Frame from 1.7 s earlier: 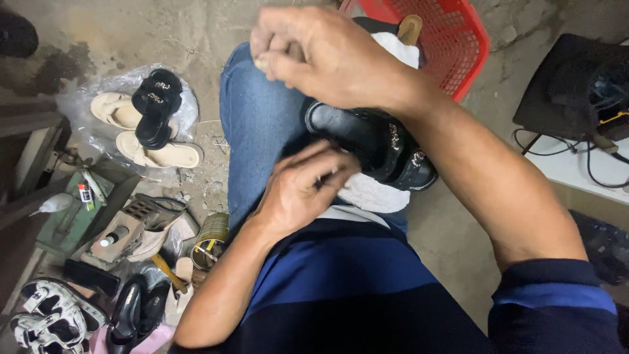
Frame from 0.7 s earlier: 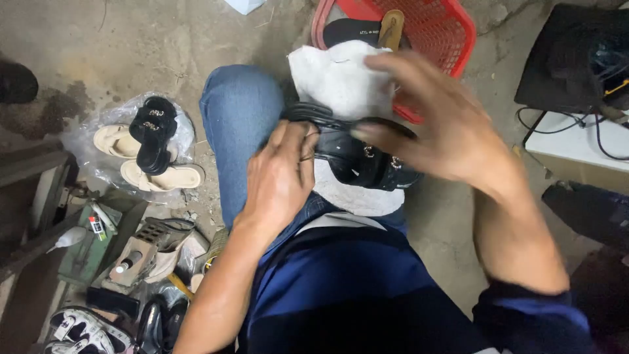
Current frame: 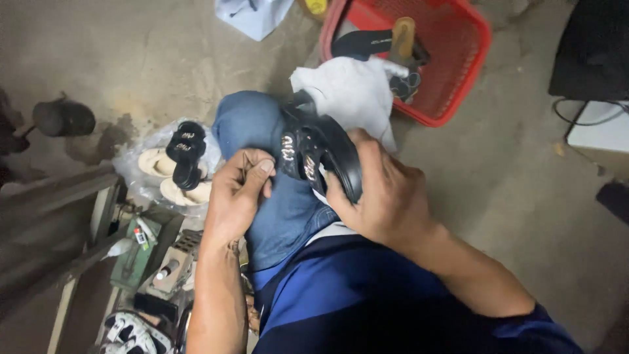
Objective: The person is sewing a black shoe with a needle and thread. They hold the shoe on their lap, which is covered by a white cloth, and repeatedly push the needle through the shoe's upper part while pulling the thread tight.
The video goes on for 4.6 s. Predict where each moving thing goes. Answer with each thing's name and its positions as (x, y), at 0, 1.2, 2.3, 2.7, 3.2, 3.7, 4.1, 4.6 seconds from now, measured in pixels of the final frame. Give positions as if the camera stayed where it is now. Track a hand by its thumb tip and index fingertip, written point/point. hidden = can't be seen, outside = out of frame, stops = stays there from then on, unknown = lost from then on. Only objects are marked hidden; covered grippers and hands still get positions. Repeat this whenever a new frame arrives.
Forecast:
black sandal with metal logos: (322, 149) (313, 158) (313, 158) (346, 145) (346, 147) (352, 146) (351, 143) (351, 140)
sewing awl with wooden handle: hidden (207, 196) (201, 179) (199, 173) (322, 157) (324, 148) (315, 157) (317, 139)
black sewing thread: (276, 167) (259, 164) (239, 130) stops
left hand: (267, 159)/(276, 168) (194, 171)/(210, 188) (236, 165)/(224, 153) (218, 185)/(198, 154) (303, 176)/(315, 149) (302, 169)/(315, 151) (293, 180)/(307, 160) (294, 152)/(308, 141)
right hand: (332, 174)/(345, 130) (345, 142)/(353, 110) (326, 238)/(354, 147) (389, 178)/(376, 171) (394, 181)/(380, 170) (400, 172)/(383, 168) (396, 173)/(381, 166) (402, 168)/(385, 170)

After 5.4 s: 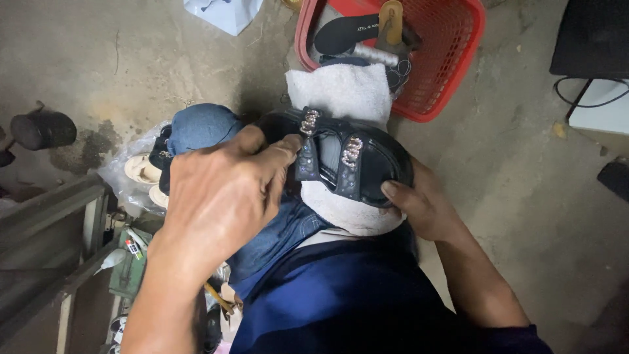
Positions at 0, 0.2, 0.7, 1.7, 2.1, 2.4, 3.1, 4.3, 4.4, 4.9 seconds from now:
black sandal with metal logos: (336, 154) (339, 153) (337, 151) (329, 148) (307, 169) (307, 170) (308, 168) (267, 196) (268, 196) (296, 186)
sewing awl with wooden handle: hidden hidden hidden (300, 152) (268, 190) (268, 186) (278, 171) hidden hidden hidden
black sewing thread: (217, 150) (217, 150) (217, 150) (217, 150) (217, 150) (217, 150) (217, 150) (217, 150) (330, 148) (310, 175)
left hand: (277, 154)/(286, 143) (275, 152)/(280, 157) (275, 159)/(288, 148) (288, 170)/(298, 147) (269, 211)/(276, 188) (263, 208)/(276, 184) (274, 193)/(283, 172) (238, 194)/(239, 184) (240, 196)/(239, 185) (267, 197)/(270, 186)
right hand: (388, 187)/(374, 171) (389, 183)/(375, 172) (392, 176)/(377, 172) (377, 172)/(366, 149) (320, 223)/(328, 161) (322, 227)/(331, 161) (320, 233)/(332, 159) (435, 99)/(451, 103) (376, 124)/(381, 127) (347, 195)/(333, 194)

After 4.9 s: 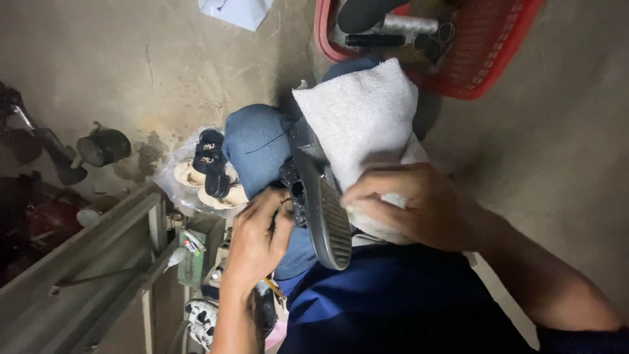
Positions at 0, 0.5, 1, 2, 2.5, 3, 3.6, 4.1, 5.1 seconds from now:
black sandal with metal logos: (316, 195) (319, 195) (328, 199) (321, 200) (319, 200) (314, 204) (314, 188) (332, 177) (335, 175)
sewing awl with wooden handle: hidden hidden hidden (267, 219) (280, 234) (268, 243) (291, 224) (312, 216) (328, 225)
black sewing thread: (331, 179) (328, 178) (375, 164) (363, 159) (336, 188) (290, 218) (301, 214) (321, 209) (339, 219)
left hand: (287, 211)/(290, 198) (293, 207)/(295, 198) (308, 214)/(303, 207) (281, 228)/(270, 235) (260, 245)/(283, 250) (256, 252)/(267, 250) (278, 235)/(286, 240) (297, 224)/(311, 230) (314, 232)/(325, 240)
right hand: (363, 210)/(348, 208) (351, 194)/(335, 172) (357, 198)/(331, 164) (348, 178)/(330, 155) (357, 196)/(336, 168) (365, 207)/(340, 193) (342, 228)/(329, 215) (363, 206)/(357, 188) (345, 208)/(354, 197)

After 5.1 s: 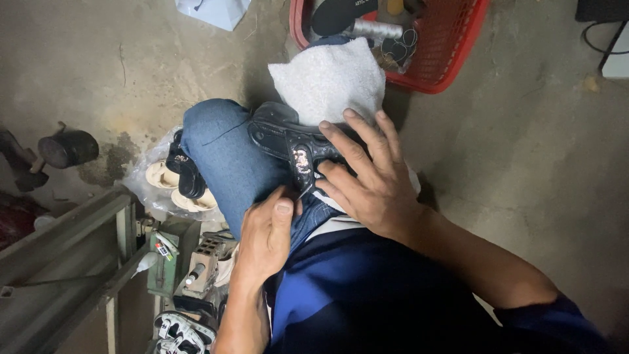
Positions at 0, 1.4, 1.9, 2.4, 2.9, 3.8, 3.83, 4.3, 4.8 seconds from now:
black sandal with metal logos: (307, 149) (309, 150) (315, 149) (313, 148) (320, 150) (292, 153) (291, 152) (284, 161) (284, 161)
sewing awl with wooden handle: (300, 197) (267, 169) (284, 161) (285, 186) (270, 220) (207, 213) (204, 214) (195, 233) (193, 233)
black sewing thread: (311, 188) (283, 157) (295, 152) hidden hidden (250, 183) (247, 185) (323, 160) (314, 168)
left hand: (286, 200)/(298, 216) (273, 165)/(270, 163) (294, 164)/(288, 158) (295, 186)/(306, 184) (296, 201)/(304, 206) (205, 223)/(226, 231) (195, 227)/(219, 235) (194, 226)/(218, 242) (203, 227)/(216, 237)
right hand: (317, 180)/(325, 168) (334, 183)/(324, 177) (334, 180)/(329, 177) (336, 176)/(326, 177) (341, 202)/(336, 198) (303, 204)/(313, 146) (301, 204)/(311, 144) (350, 148)/(334, 144) (413, 176)/(403, 196)

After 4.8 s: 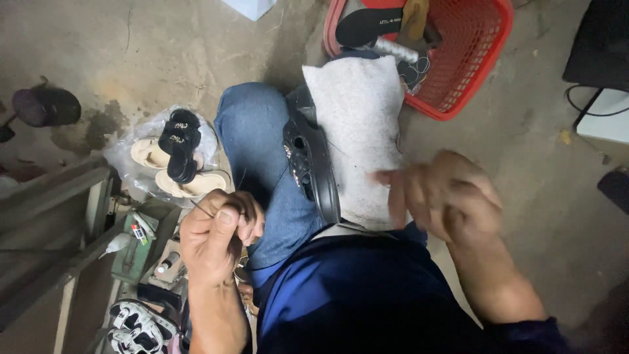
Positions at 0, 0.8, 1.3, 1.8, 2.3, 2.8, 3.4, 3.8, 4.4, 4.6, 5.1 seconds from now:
black sandal with metal logos: (312, 157) (342, 149) (364, 150) (361, 147) (362, 142) (370, 138) (370, 137) (356, 141) (328, 156) (333, 152) (335, 151)
sewing awl with wooden handle: (216, 216) (192, 184) (325, 175) (336, 174) (339, 149) hidden hidden hidden (271, 174) (276, 168) (286, 162)
black sewing thread: (354, 169) hidden hidden hidden hidden hidden hidden hidden (385, 144) stops
left hand: (229, 211)/(238, 224) (203, 196)/(190, 173) (314, 209)/(325, 180) (335, 207)/(345, 184) (330, 154)/(331, 151) (336, 133)/(339, 133) (335, 137)/(337, 133) (322, 161)/(333, 135) (277, 182)/(283, 165) (275, 179)/(283, 160) (288, 173)/(298, 153)
right hand: (455, 191)/(443, 209) (359, 201)/(378, 148) (386, 196)/(429, 130) (387, 194)/(422, 127) (395, 194)/(425, 118) (399, 190)/(429, 114) (403, 187)/(425, 108) (397, 176)/(392, 142) (330, 207)/(359, 148) (340, 193)/(364, 141) (347, 186)/(363, 144)

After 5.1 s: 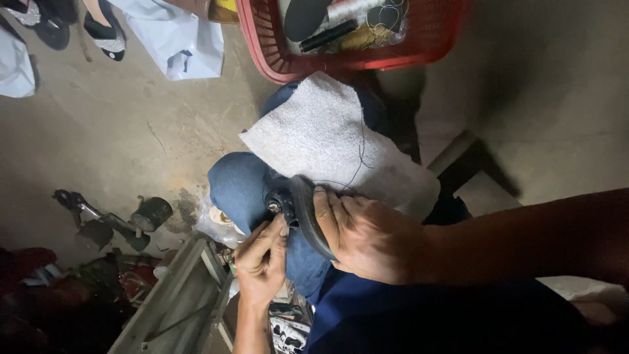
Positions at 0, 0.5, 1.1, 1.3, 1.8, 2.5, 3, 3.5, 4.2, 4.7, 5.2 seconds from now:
black sandal with metal logos: (300, 211) (300, 212) (295, 238) (296, 238) (307, 233) (296, 236) (301, 235) (296, 234) (295, 241) (271, 216) (294, 235)
sewing awl with wooden handle: (276, 228) hidden hidden hidden hidden (270, 239) (273, 251) (273, 246) (269, 270) stops
black sewing thread: (360, 159) (360, 159) (360, 159) (360, 159) (370, 173) (372, 160) (376, 158) (372, 153) (301, 234) (356, 149) (347, 166)
left hand: (284, 235)/(282, 216) (287, 228)/(285, 210) (267, 237)/(268, 231) (266, 243)/(268, 234) (280, 252)/(283, 233) (284, 241)/(282, 233) (281, 239)/(276, 265) (287, 241)/(286, 254) (266, 271)/(274, 285) (275, 277)/(276, 284) (287, 265)/(252, 244)
right hand: (328, 235)/(320, 193) (329, 237)/(316, 194) (326, 280)/(322, 226) (359, 136)/(371, 140) (344, 265)/(335, 264) (322, 216)/(304, 212) (307, 230)/(297, 235) (313, 224)/(292, 232) (344, 230)/(328, 229) (270, 273)/(253, 262) (260, 270)/(260, 263)

